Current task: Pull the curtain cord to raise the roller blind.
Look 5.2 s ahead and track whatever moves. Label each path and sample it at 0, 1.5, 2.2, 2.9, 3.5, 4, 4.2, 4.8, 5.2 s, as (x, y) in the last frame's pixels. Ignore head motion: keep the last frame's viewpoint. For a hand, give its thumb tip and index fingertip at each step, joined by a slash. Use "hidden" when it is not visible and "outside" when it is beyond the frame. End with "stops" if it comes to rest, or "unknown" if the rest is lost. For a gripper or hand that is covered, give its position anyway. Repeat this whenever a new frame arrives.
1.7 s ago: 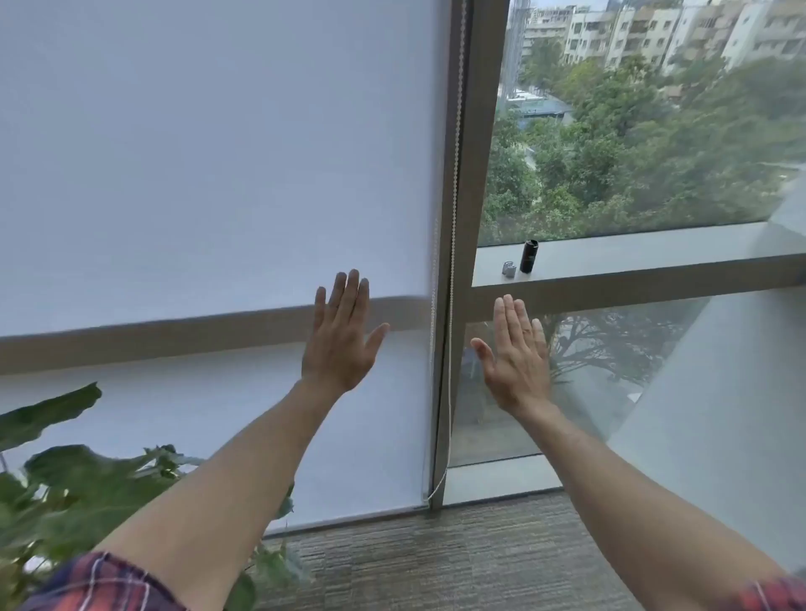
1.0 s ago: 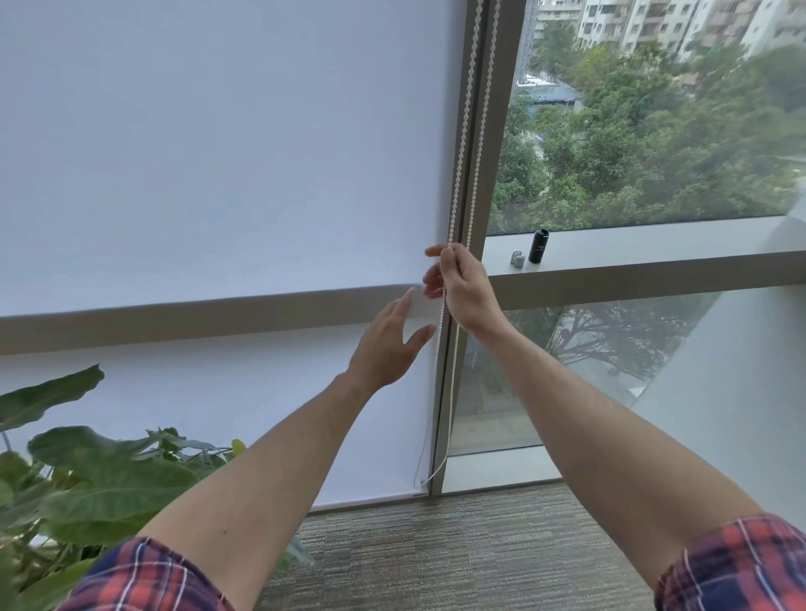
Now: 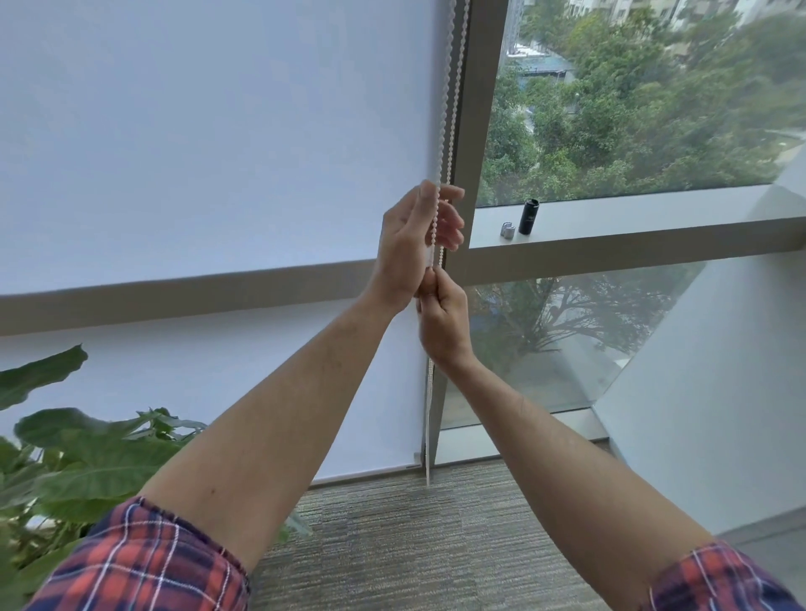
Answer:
white beaded cord loop: (436, 252) (453, 260) (458, 262) (453, 259) (454, 262) (447, 251) (444, 253) (447, 253) (450, 242)
wide white roller blind: (217, 239) (219, 245) (230, 235) (237, 216) (237, 224) (230, 215) (234, 208) (228, 203) (221, 201)
left hand: (424, 186)/(458, 202) (446, 369)/(459, 392) (459, 200)/(493, 233) (451, 294)/(462, 331) (448, 360)/(455, 391) (437, 213)/(477, 245) (437, 226)/(451, 275) (438, 314)/(445, 353) (429, 309)/(465, 339)
right hand: (423, 272)/(412, 292) (454, 233)/(442, 272) (444, 357)/(440, 383) (485, 244)/(435, 257) (456, 251)/(443, 291) (436, 303)/(427, 338) (432, 318)/(427, 349) (457, 184)/(409, 206) (450, 201)/(437, 257)

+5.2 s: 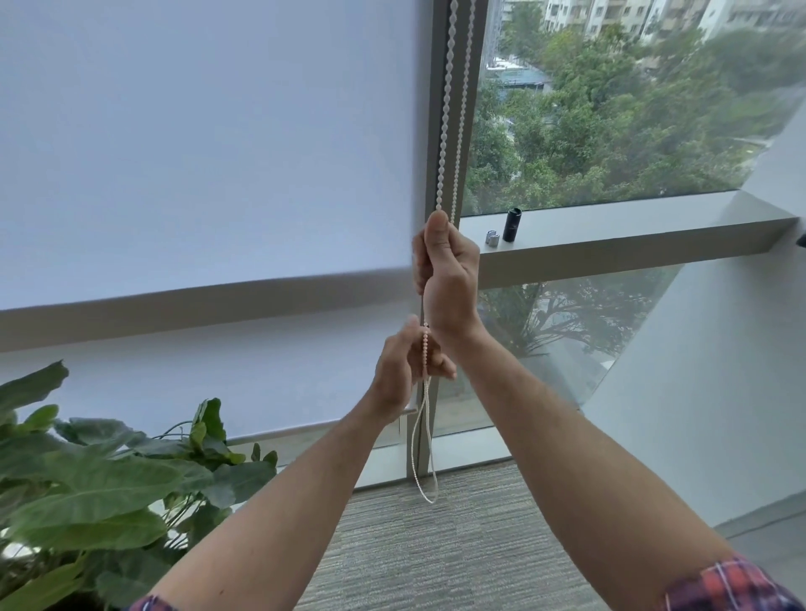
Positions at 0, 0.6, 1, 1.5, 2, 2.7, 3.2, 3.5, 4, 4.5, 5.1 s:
white beaded cord loop: (436, 252) (434, 255) (424, 273) (440, 263) (436, 267) (436, 268) (441, 257) (443, 265) (438, 253) (439, 250) (448, 229)
wide white roller blind: (212, 217) (208, 211) (210, 204) (215, 208) (211, 199) (215, 193) (211, 185) (204, 166) (201, 146) (193, 137) (195, 114)
left hand: (418, 317)/(453, 346) (430, 216)/(443, 271) (417, 303)/(433, 348) (434, 334)/(440, 371) (420, 215)/(465, 233) (431, 302)/(442, 334) (426, 321)/(444, 353) (393, 267)/(423, 268) (431, 222)/(457, 257) (438, 264)/(457, 296) (405, 300)/(444, 331)
right hand: (435, 213)/(424, 266) (425, 296)/(419, 335) (436, 342)/(423, 324) (445, 237)/(428, 274) (426, 309)/(419, 340) (460, 233)/(421, 237) (443, 221)/(431, 261) (436, 287)/(429, 320) (424, 354)/(423, 384) (472, 209)/(418, 225) (448, 202)/(430, 254)

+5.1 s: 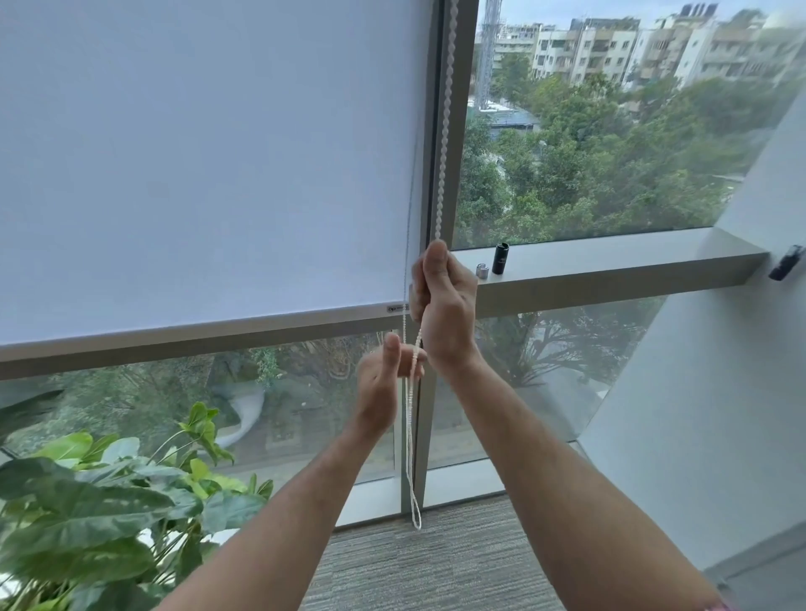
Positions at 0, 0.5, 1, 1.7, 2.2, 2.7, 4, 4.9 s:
white beaded cord loop: (435, 265) (422, 275) (433, 243) (444, 163) (444, 148) (440, 148) (442, 60) outside
wide white roller blind: (210, 166) (202, 129) (182, 72) outside outside outside outside outside
left hand: (396, 329)/(433, 359) (421, 162)/(461, 181) (436, 239)/(454, 271) (419, 258)/(456, 295) (438, 65)/(480, 105) (439, 177)/(459, 212) outside (428, 93)/(446, 140)
right hand: (434, 241)/(418, 287) (416, 339)/(411, 380) (476, 235)/(422, 248) (448, 121)/(423, 179) (432, 252)/(420, 293) (497, 88)/(441, 101) (423, 196)/(404, 239) outside

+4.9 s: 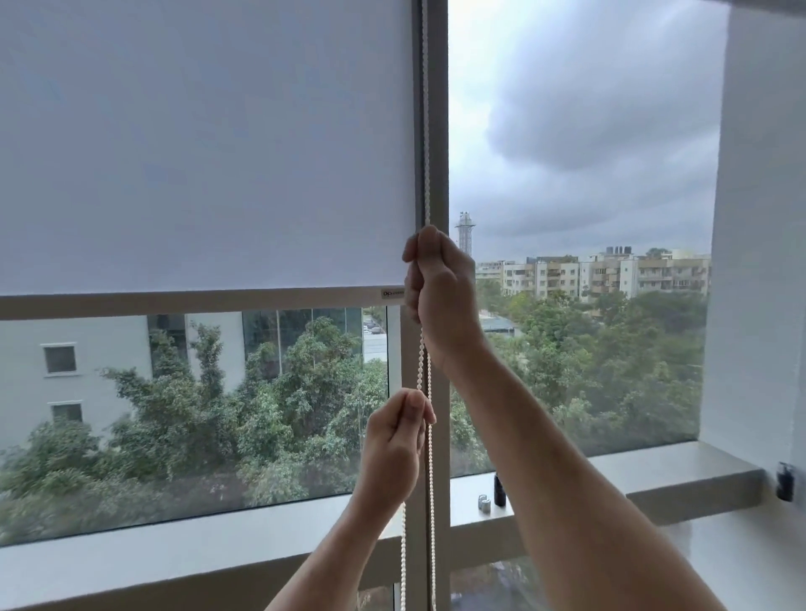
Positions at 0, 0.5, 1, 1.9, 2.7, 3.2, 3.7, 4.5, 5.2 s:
white beaded cord loop: (424, 321) (426, 266) (424, 233) (432, 183) (435, 151) (425, 168) (421, 156) (410, 101) (406, 89)
wide white roller blind: (206, 155) (194, 102) (188, 47) outside outside outside outside outside outside
left hand: (417, 393)/(433, 425) (373, 262)/(411, 293) (417, 193)/(444, 217) (436, 322)/(452, 353) (431, 149)/(462, 180) (425, 266)/(449, 288) (398, 273)/(425, 325) (406, 91)/(442, 110) (406, 181)/(430, 208)
right hand: (425, 237)/(406, 261) (422, 268)/(407, 301) (420, 367)/(405, 402) (437, 124)/(407, 153) (429, 289)/(415, 322) (451, 113)/(408, 133) (422, 188)/(402, 217) (426, 206)/(381, 240) (406, 23)/outside

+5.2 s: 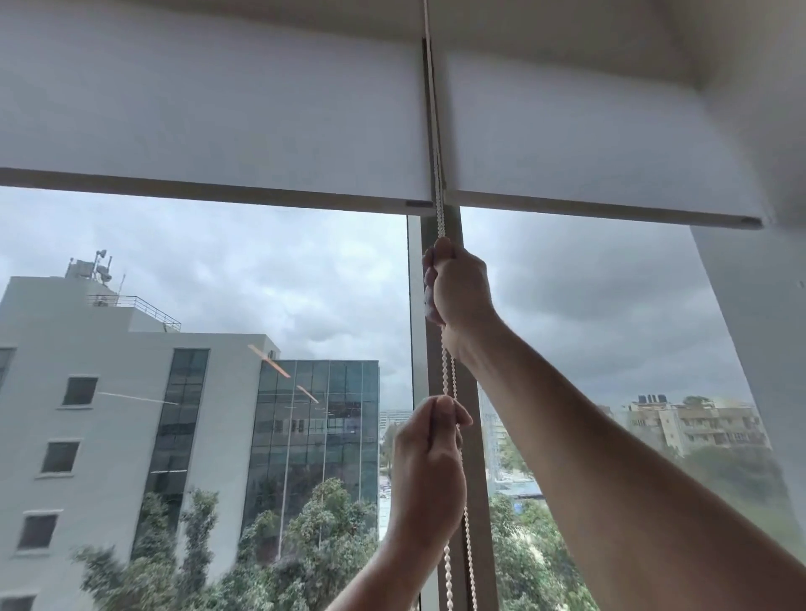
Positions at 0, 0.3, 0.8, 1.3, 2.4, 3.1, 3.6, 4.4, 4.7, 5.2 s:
white beaded cord loop: (443, 328) (440, 289) (454, 292) (453, 257) (448, 264) (438, 256) (442, 258) (440, 251) (447, 255) (438, 244)
wide white roller blind: (214, 101) (208, 74) (216, 54) (207, 21) outside outside outside outside outside outside
left hand: (448, 404)/(472, 431) (419, 365)/(448, 386) (452, 207)/(481, 218) (461, 265)/(493, 270) (433, 198)/(447, 221) (440, 264)/(474, 269) (442, 318)/(474, 337) (448, 197)/(456, 227) (434, 212)/(457, 217) (431, 263)/(465, 283)
right hand: (440, 277)/(423, 266) (434, 288)/(417, 309) (449, 319)/(441, 359) (484, 209)/(438, 233) (438, 302)/(430, 330) (469, 228)/(425, 256) (439, 213)/(416, 209) (436, 303)/(423, 337) (442, 285)/(422, 334) (450, 195)/(422, 231)

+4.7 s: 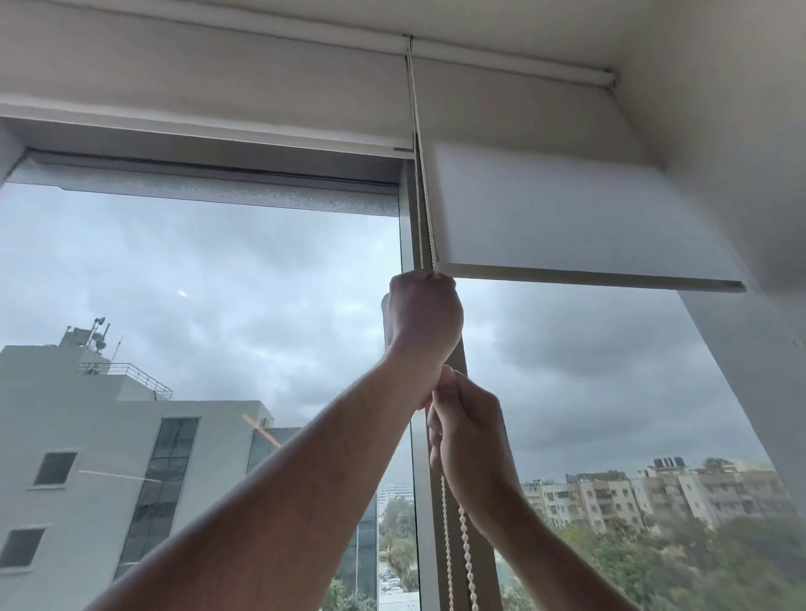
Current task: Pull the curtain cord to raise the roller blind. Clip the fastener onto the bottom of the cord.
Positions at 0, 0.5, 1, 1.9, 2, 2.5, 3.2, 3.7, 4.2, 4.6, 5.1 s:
white beaded cord loop: (441, 334) (431, 323) (434, 330) (438, 326) (435, 329) (421, 311) (431, 394) (468, 583) outside outside outside
wide white roller blind: (208, 81) (190, 67) (178, 68) (179, 57) (176, 58) (159, 44) (255, 126) hidden hidden hidden hidden
left hand: (426, 293)/(449, 296) (425, 342)/(459, 362) (438, 403)/(462, 428) (436, 282)/(461, 293) (433, 291)/(457, 298) (416, 317)/(446, 331) (440, 434)/(453, 467) outside outside outside outside
right hand: (437, 365)/(418, 417) (441, 276)/(416, 309) (436, 309)/(417, 291) (435, 354)/(433, 402) (429, 355)/(428, 403) (434, 242)/(406, 268) (432, 365)/(413, 373) (461, 589)/(445, 593) outside outside outside

